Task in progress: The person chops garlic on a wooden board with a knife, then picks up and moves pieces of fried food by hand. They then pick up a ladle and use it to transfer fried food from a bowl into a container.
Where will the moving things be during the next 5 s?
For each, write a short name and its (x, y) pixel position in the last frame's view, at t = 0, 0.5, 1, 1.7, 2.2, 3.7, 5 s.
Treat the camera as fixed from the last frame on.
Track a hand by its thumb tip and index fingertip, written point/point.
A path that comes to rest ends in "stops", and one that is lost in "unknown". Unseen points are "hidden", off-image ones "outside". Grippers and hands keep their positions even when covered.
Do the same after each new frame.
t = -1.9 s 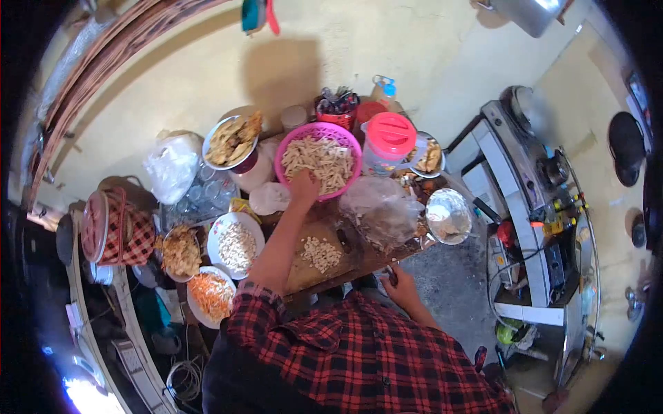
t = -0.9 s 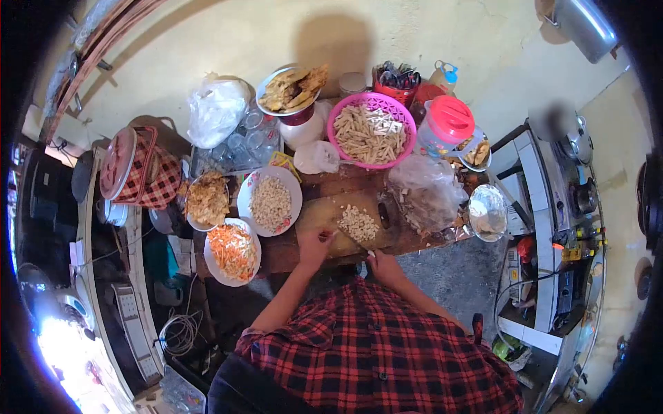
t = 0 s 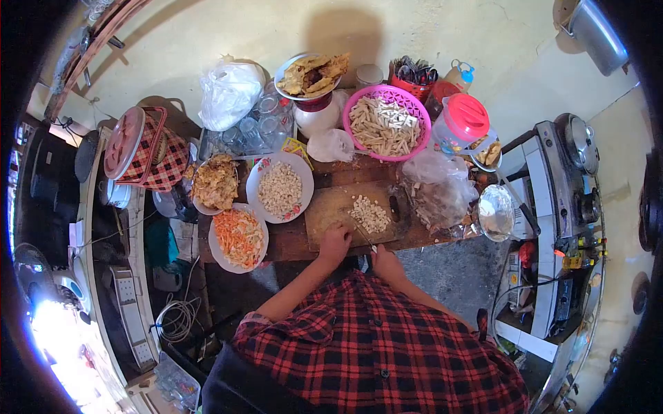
kitchen knife: (364, 237) (361, 234) (360, 232) (355, 237) (353, 239) (402, 224) (407, 229)
left hand: (350, 235)/(349, 231) (350, 234)/(350, 231) (348, 233)/(347, 230) (346, 236)/(344, 234) (345, 237)/(343, 234) (391, 235)/(372, 191) (382, 131)/(381, 119)
right hand: (372, 253)/(380, 252) (369, 251)/(377, 250) (363, 247)/(371, 245) (362, 251)/(370, 246) (357, 251)/(367, 246) (408, 248)/(412, 241) (414, 260)/(415, 255)

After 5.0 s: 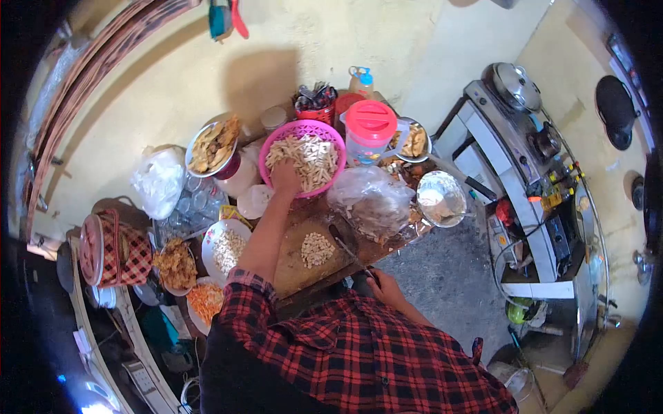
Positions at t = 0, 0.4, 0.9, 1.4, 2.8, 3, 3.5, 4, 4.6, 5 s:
kitchen knife: (351, 253) (361, 255) (320, 268) (310, 272) (310, 276) (310, 277) stops
pale food strips: hidden (283, 161) (289, 267) (290, 276) stops
left hand: (297, 169)/(293, 158) (292, 164)/(289, 160) (291, 270)/(287, 264) (294, 279)/(292, 275) (292, 281)/(292, 276) stops
right hand: (368, 278)/(370, 272) (375, 280)/(378, 274) (335, 281)/(341, 275) (326, 284)/(333, 277) (322, 287)/(327, 279) (321, 286)/(327, 279) (321, 288)/(325, 274) (320, 287)/(326, 279) stops

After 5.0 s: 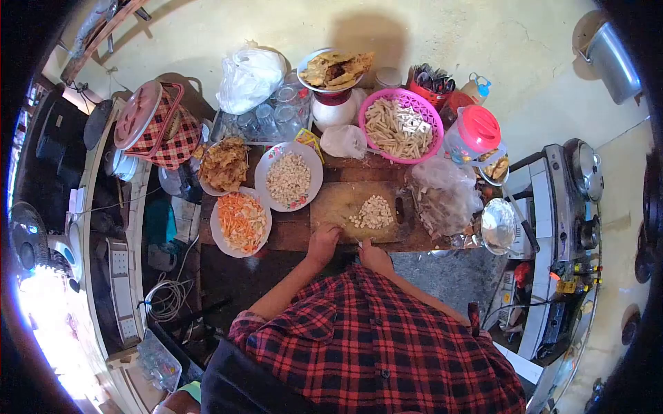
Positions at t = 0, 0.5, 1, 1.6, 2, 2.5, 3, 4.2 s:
kitchen knife: (352, 235) (350, 236) (347, 232) (347, 231) (346, 232) (358, 228) (397, 206) hidden
left hand: (339, 234)/(340, 230) (337, 235)/(338, 231) (337, 233)/(338, 229) (337, 229)/(333, 226) (334, 227)/(325, 221) (340, 224)/(332, 219) (358, 215)/(354, 211) (524, 197)/(528, 184)
right hand: (359, 250)/(367, 243) (356, 248)/(365, 243) (354, 245)/(363, 240) (354, 244)/(362, 241) (351, 245)/(360, 242) (362, 240)/(370, 239) (406, 235)/(410, 220) (531, 244)/(535, 236)

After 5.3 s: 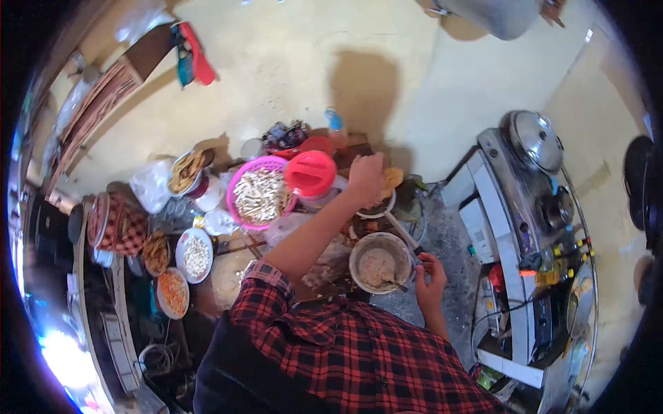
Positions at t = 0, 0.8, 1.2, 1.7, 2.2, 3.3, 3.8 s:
flat golden fritter: (390, 180) (182, 167) (175, 162) (360, 181) (381, 188) (184, 183) (176, 171)
flat golden fritter: hidden hidden hidden hidden hidden (393, 162) (256, 149)
left hand: (379, 176)/(379, 162) (170, 166)/(167, 165) (171, 157)/(160, 150) (385, 192)/(386, 181) (372, 164)/(371, 154) (173, 191)/(166, 183) (164, 179)/(159, 177)
right hand: (419, 268)/(422, 257) (320, 268)/(323, 257) (327, 276)/(333, 264) (411, 284)/(416, 274) (408, 223)/(413, 210) (382, 169)/(386, 157) (227, 161)/(237, 143)

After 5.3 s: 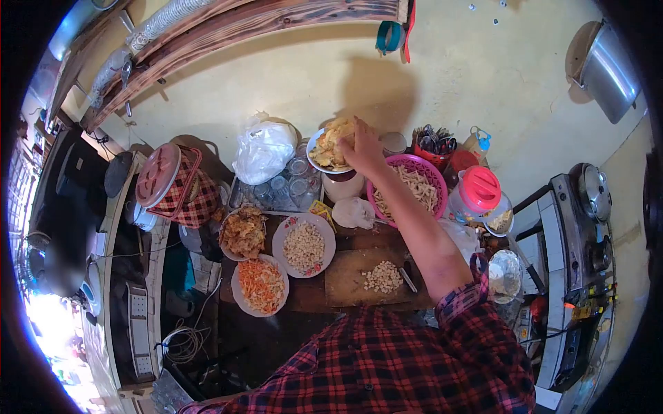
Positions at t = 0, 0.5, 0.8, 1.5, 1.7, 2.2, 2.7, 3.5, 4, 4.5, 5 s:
golden fritter piece: hidden hidden hidden (505, 209) (505, 209) (505, 209) (504, 207) (475, 137) (329, 122) (307, 106) (309, 126)
left hand: (311, 343)/(312, 337) (321, 326)/(319, 320) (332, 313)/(331, 307) (374, 315)/(368, 311) (381, 320)/(374, 316) (384, 328)/(377, 325) (379, 331)/(371, 329) (353, 305)/(346, 302) (321, 332)/(317, 327) (314, 307)/(315, 299) (307, 148)/(300, 137)
right hand: (342, 137)/(357, 115) (346, 143)/(363, 113) (434, 221)/(449, 194) (526, 225)/(525, 221) (516, 215)/(516, 210) (506, 210)/(505, 199) (501, 216)/(505, 207) (472, 141)/(473, 128) (328, 128)/(343, 117) (311, 112)/(313, 97) (322, 125)/(309, 121)

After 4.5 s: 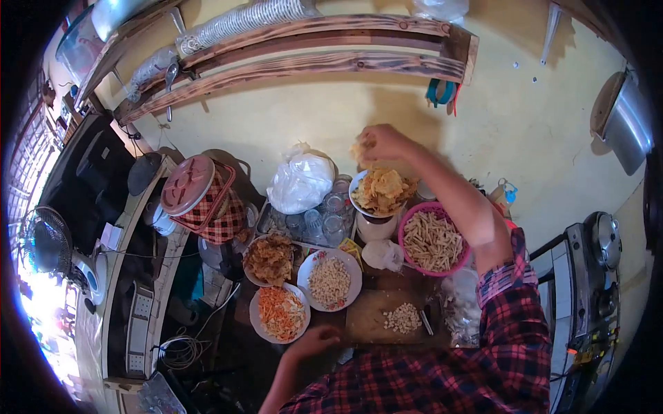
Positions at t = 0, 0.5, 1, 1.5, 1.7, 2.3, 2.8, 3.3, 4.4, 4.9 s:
golden fritter piece: (360, 150) (358, 168) (367, 163) (370, 158) (372, 162) (371, 167) (381, 168) hidden hidden hidden
left hand: (338, 341)/(339, 334) (352, 189)/(347, 177) (357, 194)/(356, 186) (354, 191)/(354, 175) (355, 191)/(353, 175) (358, 190)/(351, 171) (335, 251)/(328, 234) (416, 302)/(419, 290) (451, 324)/(453, 315) (452, 326)/(453, 318)
right hand: (363, 155)/(364, 140) (369, 169)/(356, 163) (378, 156)/(364, 155) (378, 153)/(370, 150) (383, 159)/(373, 155) (379, 158)/(372, 158) (456, 172)/(453, 166) (531, 268)/(533, 260) (523, 259)/(525, 254) (534, 255)/(533, 251)

